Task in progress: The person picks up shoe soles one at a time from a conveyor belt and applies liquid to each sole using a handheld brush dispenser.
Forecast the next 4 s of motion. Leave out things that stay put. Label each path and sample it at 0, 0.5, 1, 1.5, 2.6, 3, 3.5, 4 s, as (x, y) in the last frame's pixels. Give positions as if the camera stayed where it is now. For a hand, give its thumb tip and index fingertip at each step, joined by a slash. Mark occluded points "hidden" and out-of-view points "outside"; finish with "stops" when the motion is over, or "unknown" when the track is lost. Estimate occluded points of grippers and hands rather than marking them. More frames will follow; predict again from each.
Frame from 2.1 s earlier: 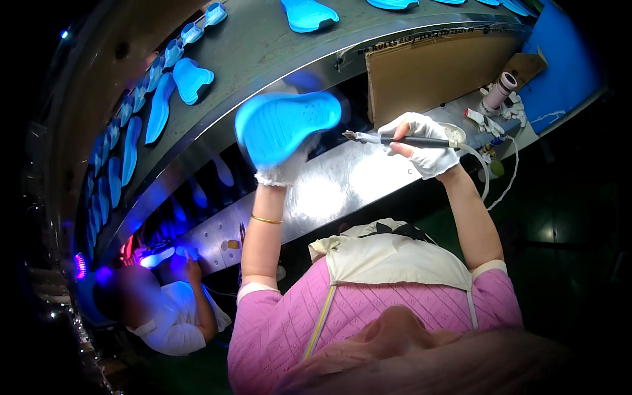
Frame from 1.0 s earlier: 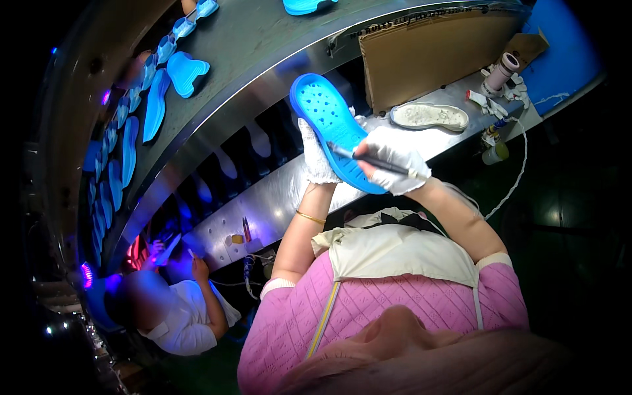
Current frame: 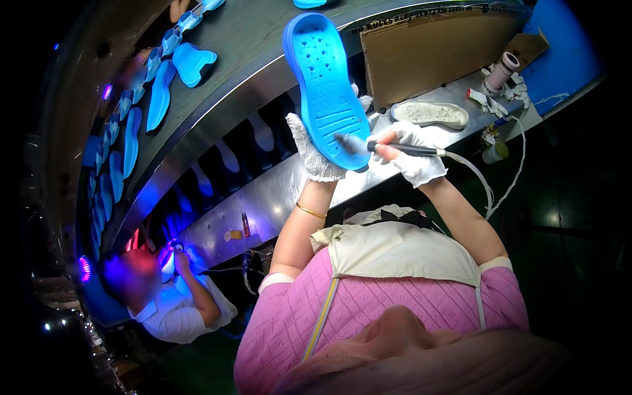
blue shoe sole: (327, 94) (312, 90) (307, 87) (360, 108) (347, 101) (351, 112) (333, 113) (241, 21)
black brush dispenser with hose: (389, 148) (372, 161) (378, 171) (377, 150) (384, 163) (384, 131) (392, 119) (396, 112)
left hand: (287, 116)/(337, 85) (273, 114)/(325, 79) (268, 101)/(324, 76) (323, 88)/(348, 99) (306, 108)/(357, 94) (301, 115)/(358, 106) (299, 123)/(338, 114) (224, 42)/(262, 18)
right hand: (377, 154)/(377, 150) (368, 166)/(366, 161) (371, 179)/(373, 171) (368, 168)/(365, 161) (366, 164)/(366, 160) (374, 131)/(375, 126) (381, 127)/(383, 120) (386, 120)/(392, 116)

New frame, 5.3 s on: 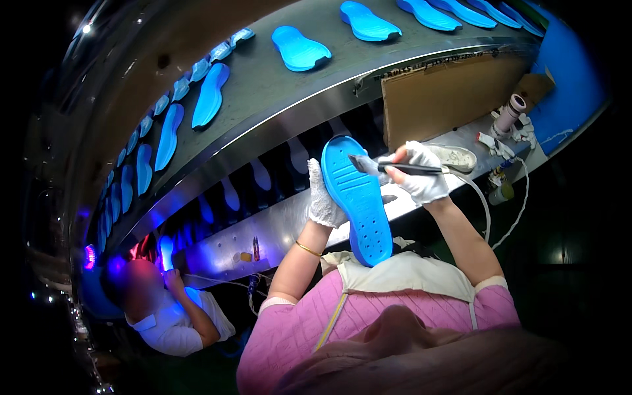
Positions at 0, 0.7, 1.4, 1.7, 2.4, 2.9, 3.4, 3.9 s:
blue shoe sole: (357, 199) (358, 188) (349, 174) (319, 157) (343, 148) (371, 154) (350, 156) (357, 184)
black brush dispenser with hose: (397, 167) (381, 190) (395, 197) (392, 196) (396, 207) (396, 193) (405, 191) (414, 171)
left hand: (303, 157)/(360, 148) (314, 155)/(355, 146) (314, 171)/(362, 160) (282, 172)/(341, 131) (307, 172)/(361, 139) (366, 133)/(374, 140) (340, 129)/(361, 139) (332, 167)/(366, 162)
right hand: (388, 170)/(394, 161) (372, 192)/(371, 180) (385, 203)/(385, 200) (382, 205)/(382, 200) (392, 218)/(391, 207) (386, 209)/(385, 204) (398, 199)/(398, 196) (402, 171)/(408, 165)

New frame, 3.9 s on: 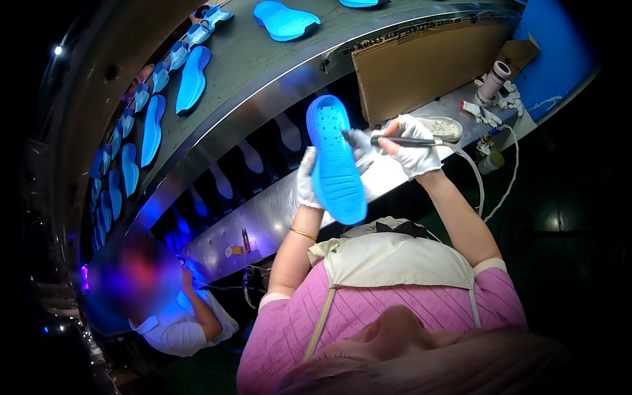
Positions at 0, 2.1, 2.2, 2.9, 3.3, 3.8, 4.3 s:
blue shoe sole: (335, 160) (309, 115) (308, 115) (320, 105) (335, 110) (329, 100) (372, 121)
black brush dispenser with hose: (391, 140) (371, 168) (368, 174) (374, 180) (382, 189) (382, 191) (368, 175)
left hand: (306, 145)/(342, 138) (271, 144)/(319, 105) (271, 143)/(319, 105) (277, 125)/(331, 102) (290, 120)/(338, 106) (288, 108)/(334, 98) (339, 107)/(357, 117)
right hand: (378, 142)/(384, 134) (361, 182)/(361, 177) (361, 185)/(360, 180) (365, 189)/(365, 185) (377, 188)/(376, 184) (377, 191)/(378, 184) (369, 186)/(369, 180)

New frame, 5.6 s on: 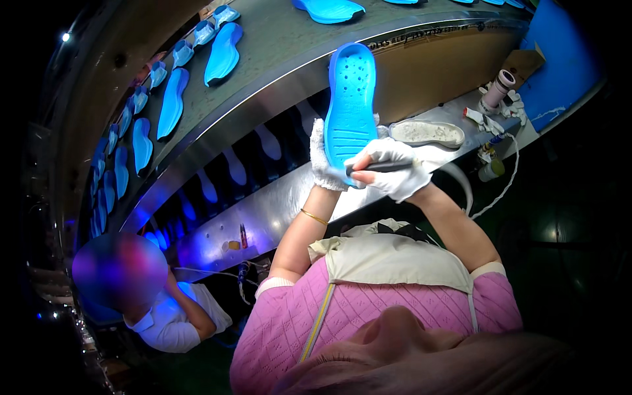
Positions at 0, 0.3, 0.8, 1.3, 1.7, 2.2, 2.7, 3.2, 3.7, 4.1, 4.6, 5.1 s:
blue shoe sole: (352, 113) (360, 129) (357, 130) (340, 115) (358, 134) (371, 146) (373, 146) (374, 145) (377, 151) (377, 150) (372, 138) (279, 21)
black brush dispenser with hose: (370, 169) (405, 100) (400, 121) (383, 179) (400, 178) (381, 189) (377, 196) (376, 199) (373, 198) (377, 196) (396, 188) (428, 161)
left hand: (314, 121)/(361, 110) (316, 130)/(366, 124) (317, 135)/(359, 129) (300, 125)/(343, 117) (315, 131)/(364, 124) (327, 138)/(369, 136) (330, 135)/(375, 138) (332, 136)/(376, 140) (333, 141)/(370, 144) (334, 140)/(372, 145) (323, 133)/(371, 134) (251, 52)/(281, 29)
right hand: (361, 170)/(363, 165) (392, 107)/(397, 100) (389, 135)/(391, 129) (383, 177)/(378, 175) (394, 183)/(394, 179) (375, 202)/(371, 189) (372, 208)/(368, 198) (373, 203)/(364, 195) (369, 200)/(367, 197) (368, 201)/(365, 193) (392, 182)/(392, 186) (437, 153)/(430, 155)

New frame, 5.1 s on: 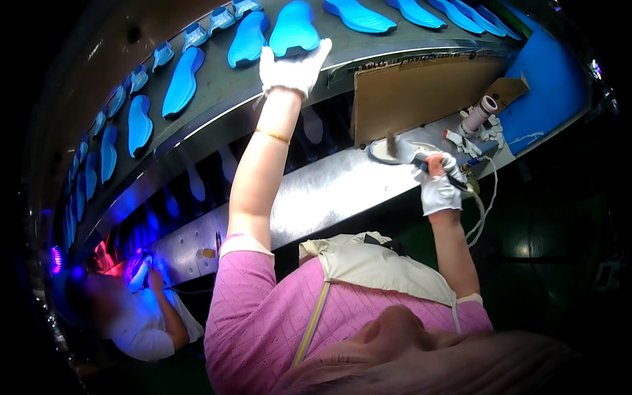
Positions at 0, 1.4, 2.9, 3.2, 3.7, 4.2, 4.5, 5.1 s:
blue shoe sole: (294, 29) (344, 28) stops
blue shoe sole: (247, 39) (337, 195) (389, 170) (396, 166) (400, 154) (393, 155) (380, 154) (373, 165)
black brush dispenser with hose: (429, 164) (402, 181) (432, 155) (426, 160) (430, 143) (419, 143) (401, 153) (405, 179)
left hand: (278, 49)/(309, 34) (277, 117)/(310, 135) (348, 132)/(390, 131) (346, 132)/(382, 129) (349, 126)/(383, 115) (353, 129)/(381, 126) (341, 127)/(370, 128) (349, 152)/(374, 160)
right hand: (436, 158)/(430, 159) (398, 186)/(398, 178) (432, 152)/(430, 146) (413, 163)/(418, 153) (406, 137)/(414, 135) (404, 144)/(408, 133) (388, 160)/(392, 149) (396, 182)/(396, 178)

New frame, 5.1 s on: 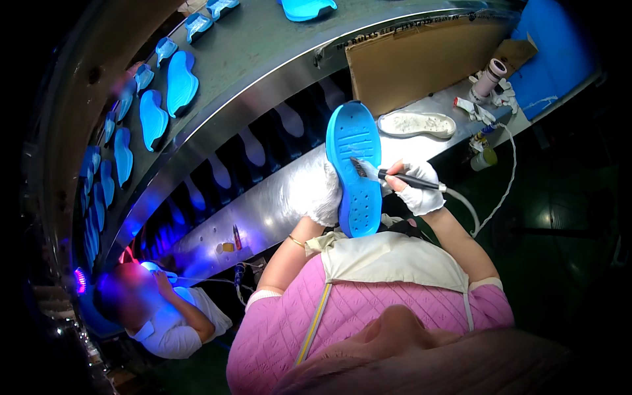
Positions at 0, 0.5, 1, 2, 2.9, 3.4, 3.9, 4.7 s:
blue shoe sole: (354, 169) (306, 129) (282, 116) (343, 129) (344, 152) (368, 145) (365, 126) (367, 94)
black brush dispenser with hose: (397, 178) (376, 169) (373, 172) (377, 159) (404, 147) (399, 135) (400, 160) (396, 153)
left hand: (327, 154)/(363, 153) (265, 144)/(331, 104) (247, 155)/(309, 92) (344, 100)/(354, 109) (316, 134)/(351, 130) (333, 115)/(366, 111) (333, 96)/(378, 99) (336, 99)/(384, 93)
right hand: (386, 182)/(386, 178) (364, 180)/(362, 173) (367, 177)/(368, 168) (367, 177)/(368, 172) (393, 148)/(400, 140) (385, 141)/(391, 132) (383, 163)/(388, 156) (386, 156)/(389, 153)

